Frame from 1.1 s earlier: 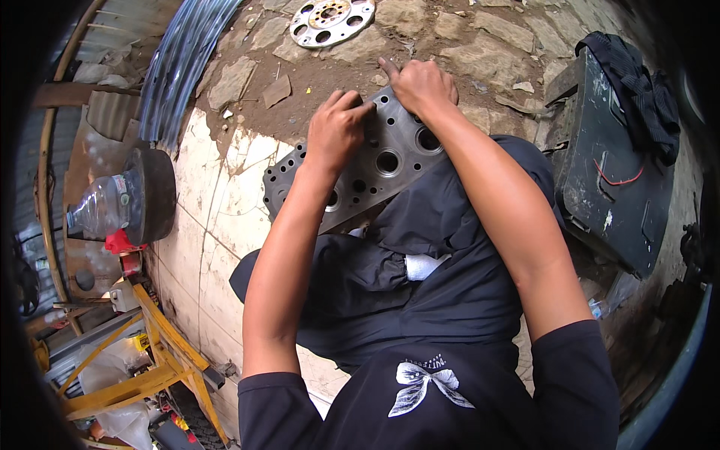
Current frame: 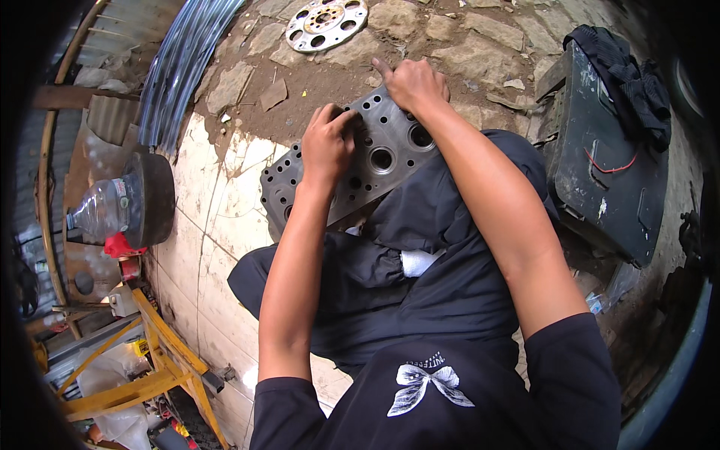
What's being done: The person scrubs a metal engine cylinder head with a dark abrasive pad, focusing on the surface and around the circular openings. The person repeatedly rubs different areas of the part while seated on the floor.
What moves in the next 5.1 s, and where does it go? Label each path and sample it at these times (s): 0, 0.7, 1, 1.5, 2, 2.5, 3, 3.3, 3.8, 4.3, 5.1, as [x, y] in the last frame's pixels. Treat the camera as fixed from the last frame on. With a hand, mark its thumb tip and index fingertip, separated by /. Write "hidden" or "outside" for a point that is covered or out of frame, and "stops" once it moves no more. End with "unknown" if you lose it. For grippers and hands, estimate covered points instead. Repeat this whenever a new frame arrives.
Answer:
dark abrasive pad: [350, 118] [357, 119] [349, 125] [362, 111] [358, 112] [360, 126] [358, 120] [357, 126] [363, 115] [357, 105] [361, 101]
left hand: [351, 126]/[354, 114] [361, 124]/[359, 115] [354, 129]/[352, 118] [362, 114]/[362, 104] [358, 116]/[360, 107] [362, 129]/[363, 114] [360, 128]/[362, 113] [359, 132]/[360, 117] [362, 122]/[364, 108] [362, 115]/[365, 103] [359, 116]/[369, 102]

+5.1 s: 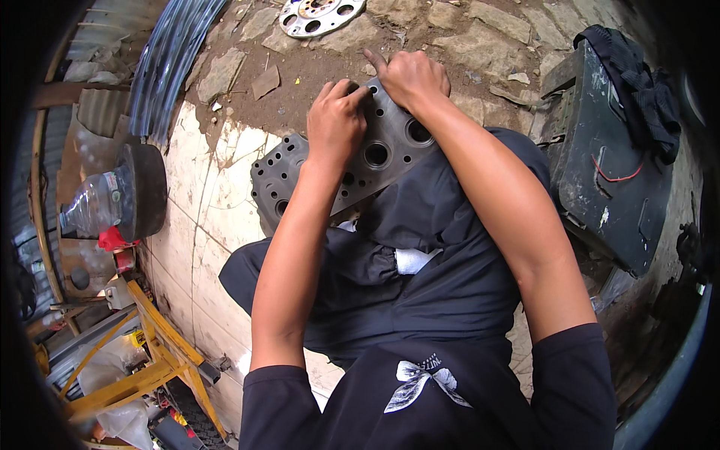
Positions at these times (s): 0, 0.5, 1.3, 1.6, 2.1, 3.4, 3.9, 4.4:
dark abrasive pad: [357, 91] [362, 91] [302, 212] [288, 217] [304, 192] [306, 207] stops
left hand: [355, 107]/[365, 91] [356, 106]/[371, 91] [310, 204]/[298, 193] [270, 219]/[274, 206] [286, 184]/[290, 178] [273, 212]/[290, 197] [281, 208]/[286, 201] [278, 209]/[277, 203]
right hand: [364, 52]/[396, 71] [364, 51]/[397, 72] [369, 50]/[394, 65] [291, 171]/[298, 148] [304, 183]/[303, 166] [297, 196]/[302, 174] [295, 192]/[282, 166] [295, 196]/[284, 179]

